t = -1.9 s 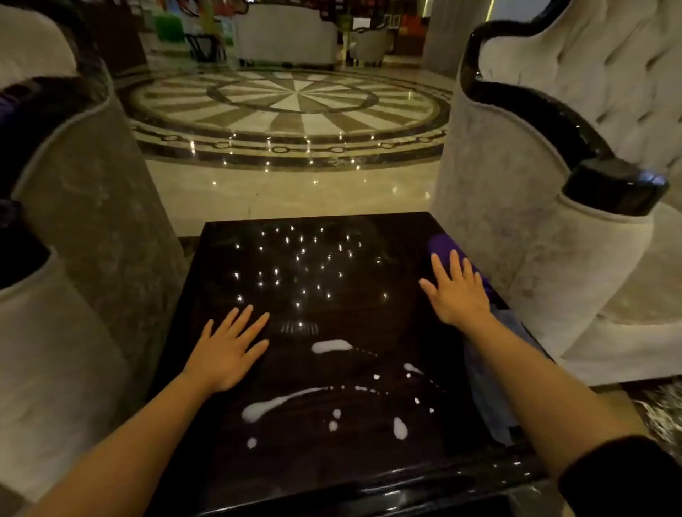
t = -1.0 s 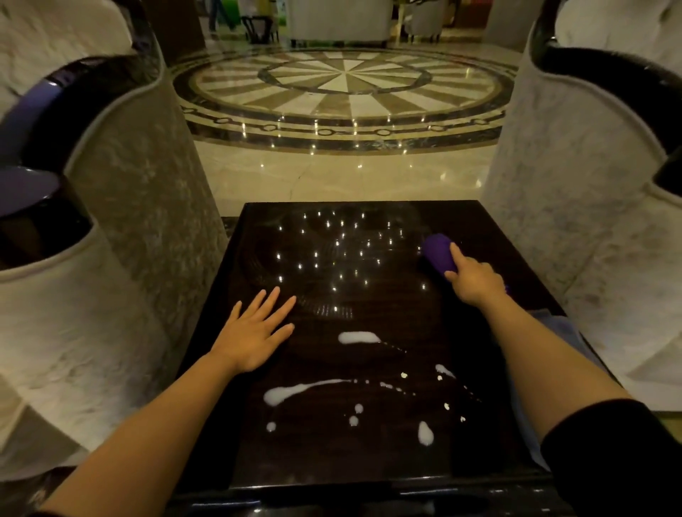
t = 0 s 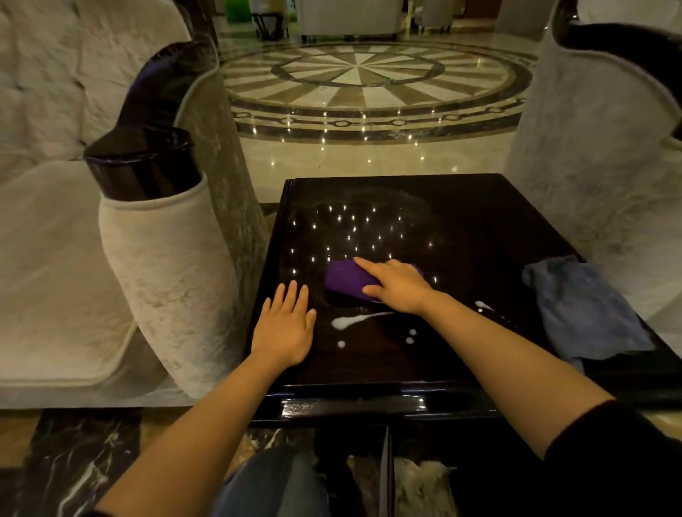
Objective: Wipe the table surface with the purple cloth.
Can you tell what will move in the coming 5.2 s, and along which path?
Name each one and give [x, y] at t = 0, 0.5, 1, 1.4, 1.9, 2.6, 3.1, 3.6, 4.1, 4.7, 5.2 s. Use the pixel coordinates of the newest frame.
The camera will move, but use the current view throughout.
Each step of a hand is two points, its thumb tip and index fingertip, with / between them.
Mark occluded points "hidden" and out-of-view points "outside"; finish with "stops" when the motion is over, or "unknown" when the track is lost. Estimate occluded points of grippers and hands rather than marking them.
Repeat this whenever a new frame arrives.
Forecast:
purple cloth: [369, 279] [351, 304] [368, 321] [423, 321] [479, 343] [508, 382] [463, 265] [455, 278] [504, 343] [528, 407] [521, 269]
left hand: [311, 308]/[302, 281] [309, 310]/[303, 281] [310, 308]/[303, 281] [311, 308]/[303, 281] [312, 309]/[303, 283] [324, 302]/[314, 280] [354, 301]/[354, 276] [355, 304]/[354, 278] [353, 304]/[353, 279] [354, 303]/[354, 279] [356, 295]/[356, 276]
right hand: [362, 285]/[356, 253] [342, 313]/[326, 297] [372, 324]/[341, 329] [424, 325]/[396, 327] [475, 355]/[449, 336] [514, 375]/[481, 352] [466, 265]/[448, 255] [461, 286]/[443, 269] [515, 353]/[488, 322] [525, 401]/[500, 361] [516, 262]/[521, 242]

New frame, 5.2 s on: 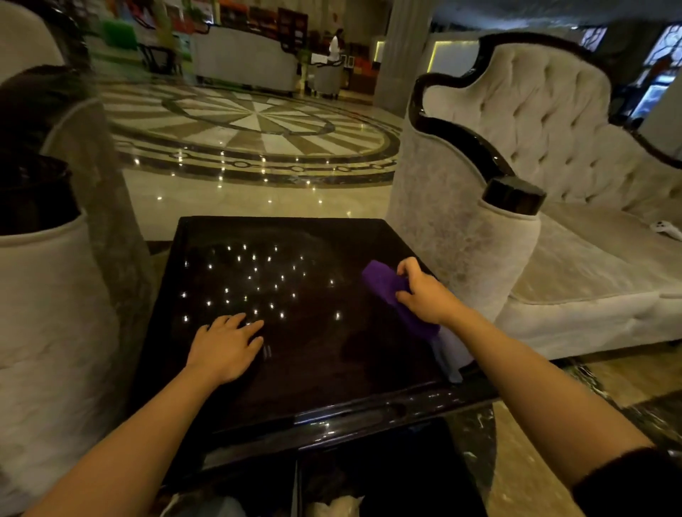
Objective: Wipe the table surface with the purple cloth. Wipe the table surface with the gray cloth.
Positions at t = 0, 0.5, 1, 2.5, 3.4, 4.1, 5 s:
purple cloth: [400, 296] [394, 248] [396, 254] [401, 264] stops
gray cloth: [450, 343] [450, 343] [450, 343] [392, 338] [297, 398] [437, 323] [327, 303]
left hand: [260, 332]/[260, 313] [250, 301]/[245, 281] [249, 302]/[245, 282] [234, 347]/[229, 320] [229, 357]/[230, 318] [233, 346]/[229, 321] [236, 344]/[233, 319]
right hand: [396, 291]/[398, 274] [398, 252]/[400, 242] [392, 257]/[401, 245] [365, 325]/[370, 301] [262, 370]/[253, 344] [414, 308]/[428, 293] [295, 293]/[307, 275]

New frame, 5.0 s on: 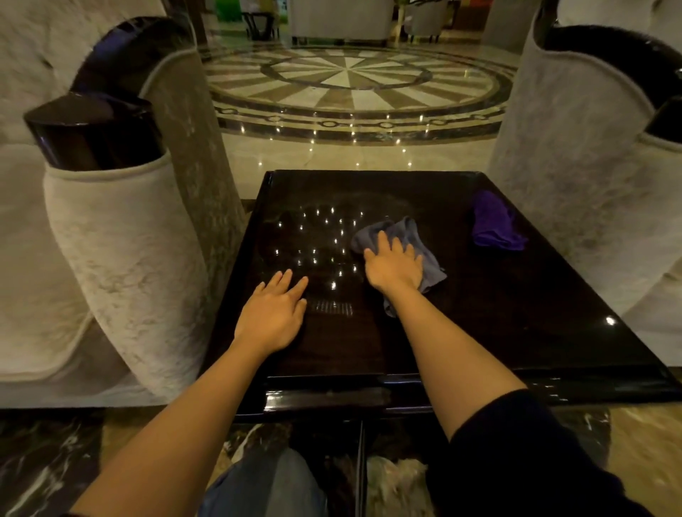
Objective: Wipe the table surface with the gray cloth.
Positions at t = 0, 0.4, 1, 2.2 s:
gray cloth: [399, 259] [354, 282] [378, 353] [542, 294]
right hand: [366, 249]/[381, 231] [330, 289]/[324, 265] [367, 358]/[351, 339] [500, 274]/[521, 249]

